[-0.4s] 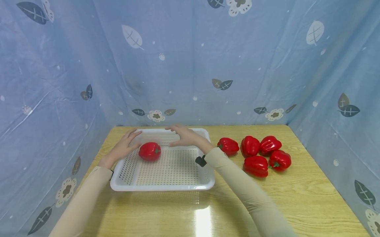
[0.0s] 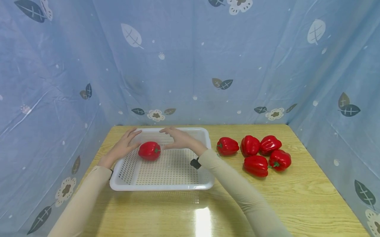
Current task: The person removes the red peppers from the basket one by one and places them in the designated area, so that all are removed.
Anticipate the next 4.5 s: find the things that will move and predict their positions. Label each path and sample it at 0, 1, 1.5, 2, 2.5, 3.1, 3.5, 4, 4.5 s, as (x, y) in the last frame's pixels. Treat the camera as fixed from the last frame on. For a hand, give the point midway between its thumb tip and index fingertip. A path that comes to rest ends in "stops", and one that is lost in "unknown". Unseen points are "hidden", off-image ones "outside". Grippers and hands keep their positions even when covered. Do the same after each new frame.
red bell pepper: (150, 151) (150, 151) (148, 150) (149, 150) (151, 148) (151, 147) (155, 144) (162, 140) (169, 137)
right hand: (161, 141) (152, 146) (150, 148) (149, 149) (151, 147) (152, 146) (156, 144) (163, 139) (172, 136)

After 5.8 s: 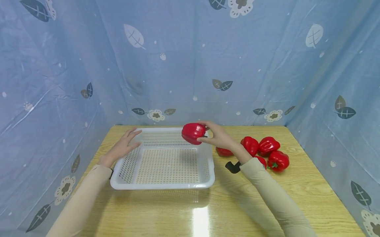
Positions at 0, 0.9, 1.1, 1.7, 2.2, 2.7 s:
red bell pepper: (194, 133) (213, 137) (217, 139) (225, 147) (227, 155) (229, 161)
right hand: (198, 132) (219, 137) (223, 138) (232, 146) (234, 155) (235, 161)

